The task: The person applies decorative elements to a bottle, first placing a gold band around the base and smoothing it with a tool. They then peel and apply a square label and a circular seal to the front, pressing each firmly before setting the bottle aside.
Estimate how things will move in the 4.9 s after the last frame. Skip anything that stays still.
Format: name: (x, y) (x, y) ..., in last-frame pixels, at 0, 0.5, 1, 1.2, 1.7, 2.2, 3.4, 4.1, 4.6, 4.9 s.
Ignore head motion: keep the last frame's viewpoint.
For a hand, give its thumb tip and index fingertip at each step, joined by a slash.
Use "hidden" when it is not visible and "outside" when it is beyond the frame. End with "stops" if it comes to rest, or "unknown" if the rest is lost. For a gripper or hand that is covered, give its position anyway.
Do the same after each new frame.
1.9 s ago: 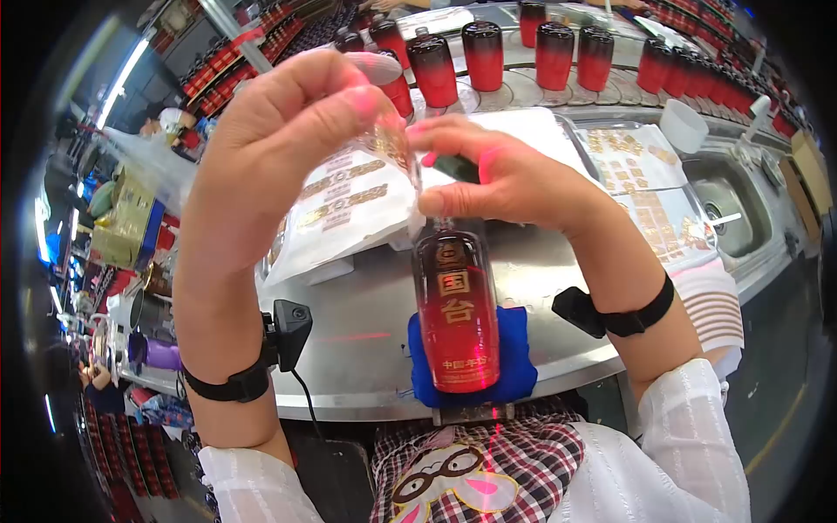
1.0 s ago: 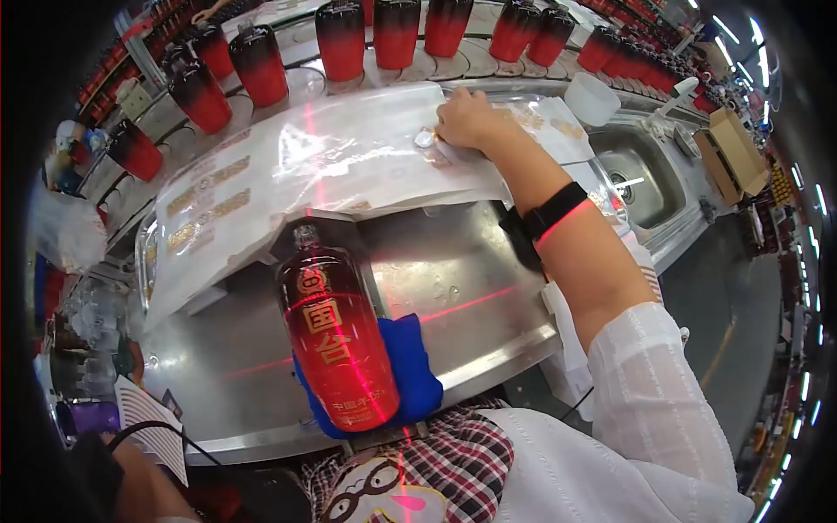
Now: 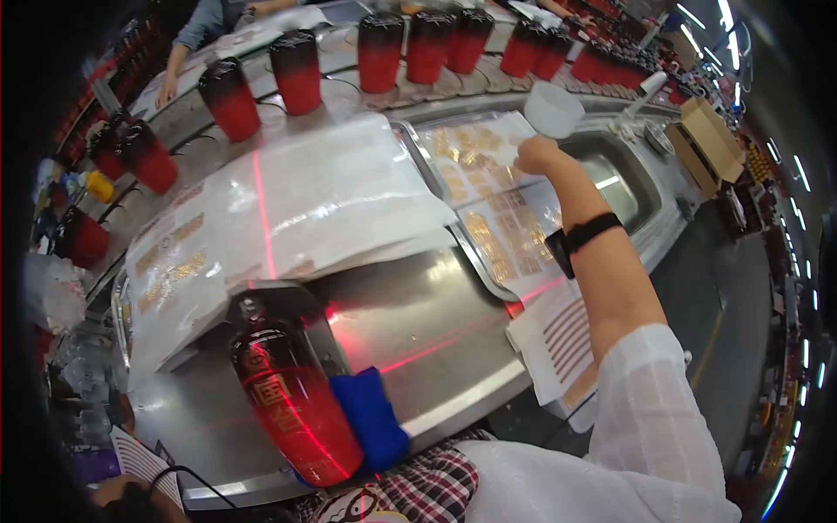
gold patterned band decal with round emblem: (505, 154) (491, 168) (426, 136) (371, 115) (358, 168) (190, 295) (266, 506) (307, 460) (300, 439) (300, 438)
dark green scraper: hidden hidden hidden hidden hidden hidden (259, 476) (353, 427) (378, 411) (369, 407)
right hand: (518, 162)/(525, 154) (508, 164)/(517, 163) (477, 115)/(487, 115) (347, 74)/(366, 79) (374, 151)/(388, 138) (205, 264)/(225, 239) (298, 510)/(303, 511) (359, 450)/(374, 437) (344, 420)/(358, 411) (338, 421)/(351, 410)

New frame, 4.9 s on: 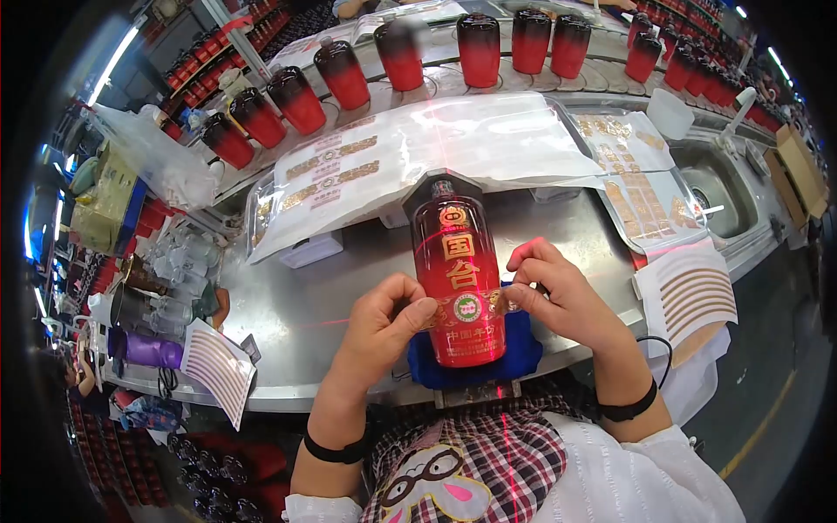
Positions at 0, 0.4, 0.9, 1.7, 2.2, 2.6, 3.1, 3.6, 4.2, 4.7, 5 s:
gold patterned band decal with round emblem: (467, 309) (466, 309) (466, 309) (465, 308) (467, 308) (471, 309) (473, 307) (490, 303) stops
dark green scraper: (540, 289) (535, 289) (528, 290) (529, 286) (525, 289) (524, 289) (526, 287) (521, 289) stops
left hand: (434, 302)/(424, 310) (432, 304)/(422, 309) (433, 304)/(422, 309) (434, 302)/(418, 303) (433, 306)/(414, 292) (434, 314)/(405, 272) (459, 362)/(404, 286) (419, 332)/(394, 267) (500, 371)/(451, 303) (473, 367)/(426, 306) (469, 369)/(422, 311)
right hand: (509, 298)/(521, 293) (505, 296)/(509, 299) (497, 303)/(508, 303) (497, 303)/(509, 302) (492, 309)/(510, 299) (495, 312)/(511, 301) (496, 310)/(512, 299) (497, 302)/(489, 276) stops

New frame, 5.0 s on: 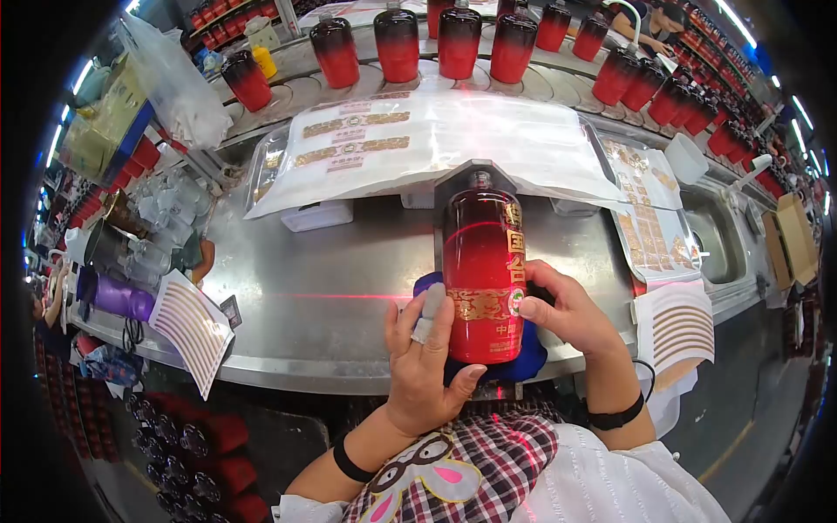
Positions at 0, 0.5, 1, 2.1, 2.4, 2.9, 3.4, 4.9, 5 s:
gold patterned band decal with round emblem: (511, 303) (492, 304) (492, 305) (484, 306) (508, 304) (498, 306) (494, 306) (500, 300) (509, 301)
dark green scraper: (540, 293) (545, 296) (563, 300) (541, 315) (549, 312) (529, 333) (553, 296) (511, 330) (520, 350)
left hand: (486, 367)/(448, 300) (493, 374)/(445, 280) (495, 358)/(466, 280) (493, 357)/(449, 278) (498, 358)/(503, 307) (481, 351)/(485, 291) (477, 350)/(464, 284) (482, 352)/(437, 268) (480, 351)/(439, 270)
right hand: (517, 305)/(507, 278) (521, 307)/(516, 280) (534, 306)/(538, 305) (552, 300)/(549, 280) (554, 297)/(550, 284) (539, 359)/(545, 338) (538, 314)/(550, 290) (518, 349)/(517, 328) (522, 357)/(523, 331)

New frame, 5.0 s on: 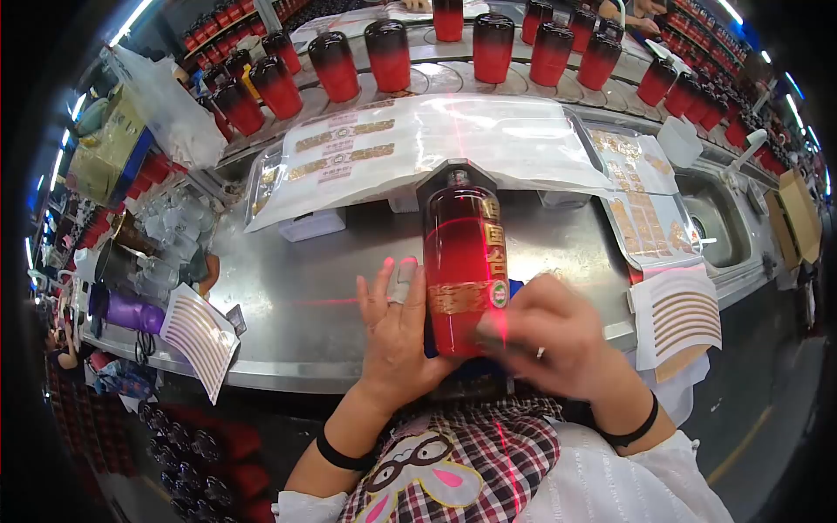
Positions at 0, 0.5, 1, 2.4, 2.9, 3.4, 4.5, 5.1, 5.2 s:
gold patterned band decal with round emblem: (492, 294) (482, 298) (476, 298) hidden (486, 295) (477, 294) (470, 300) (474, 296) (462, 299)
dark green scraper: (494, 340) (545, 274) (516, 277) (540, 294) (524, 305) (484, 320) (523, 302) stops
left hand: (467, 346)/(419, 267) (475, 354)/(422, 268) (475, 352)/(423, 268) (488, 361)/(507, 322) (475, 315)/(481, 251) (456, 354)/(422, 268) (445, 293)/(422, 251) (493, 363)/(457, 295) (466, 361)/(425, 295)
right hand: (500, 347)/(493, 320) (541, 272)/(542, 236) (479, 292)/(511, 228) (542, 279)/(542, 270) (525, 285)/(526, 269) (495, 344)/(484, 312) (523, 285)/(524, 280) stops

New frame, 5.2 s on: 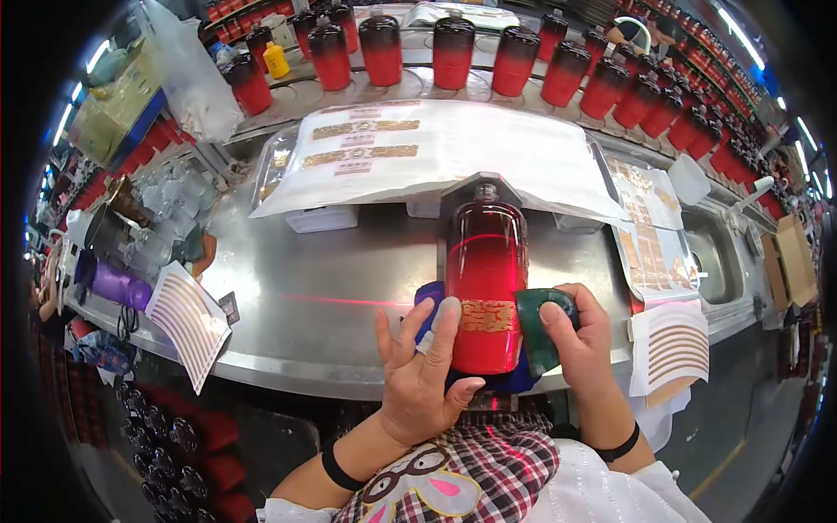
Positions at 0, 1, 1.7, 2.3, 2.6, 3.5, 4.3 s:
red and black bottle with gold lettering: (485, 280) (495, 280) (493, 284) (507, 291) (501, 289) (500, 287) (485, 298)
dark green scraper: (544, 324) (540, 333) (533, 339) hidden hidden hidden hidden
thin gold strip decal: hidden hidden hidden hidden (668, 374) hidden (581, 357)
left hand: (486, 379)/(449, 309) (502, 379)/(459, 293) (491, 372)/(444, 289) (496, 370)/(444, 289) (486, 364)/(440, 289) (497, 371)/(468, 299) (487, 372)/(444, 306)
right hand: (543, 305)/(544, 302) (543, 320)/(541, 310) (543, 323)/(540, 318) (666, 351)/(662, 332) (682, 381)/(681, 369) (669, 373)/(672, 378) (598, 369)/(604, 370)

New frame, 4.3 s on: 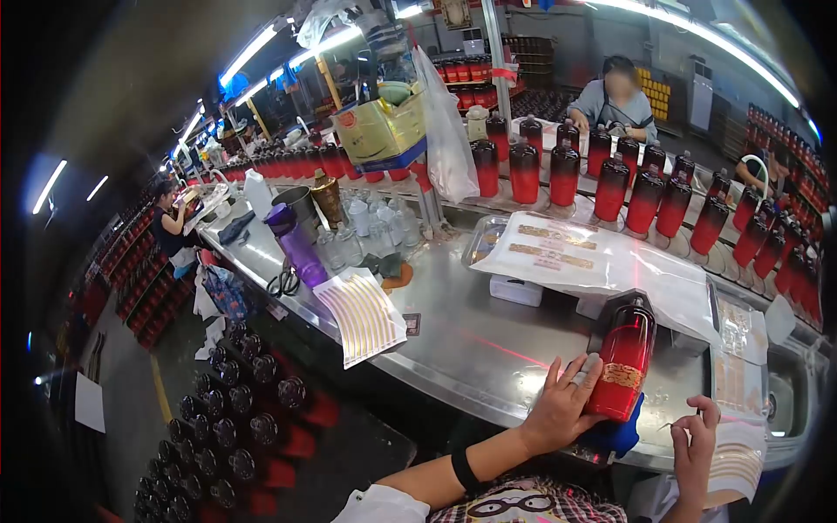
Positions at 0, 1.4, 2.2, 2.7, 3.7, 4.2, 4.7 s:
thin gold strip decal: (667, 425) hidden (640, 414) (628, 422) (615, 417) (616, 416) (609, 414)
left hand: (606, 417)/(599, 358) (603, 414)/(598, 356) (606, 413)/(609, 360) (621, 421)/(616, 411) (608, 406)/(597, 370) (611, 405)/(600, 367) (604, 410)/(598, 376)
right hand: (676, 434)/(680, 434) (661, 422)/(666, 426) (648, 423)/(653, 421) (640, 427)/(649, 423) (634, 420)/(638, 423) (635, 419)/(635, 420) (621, 417)/(633, 419)

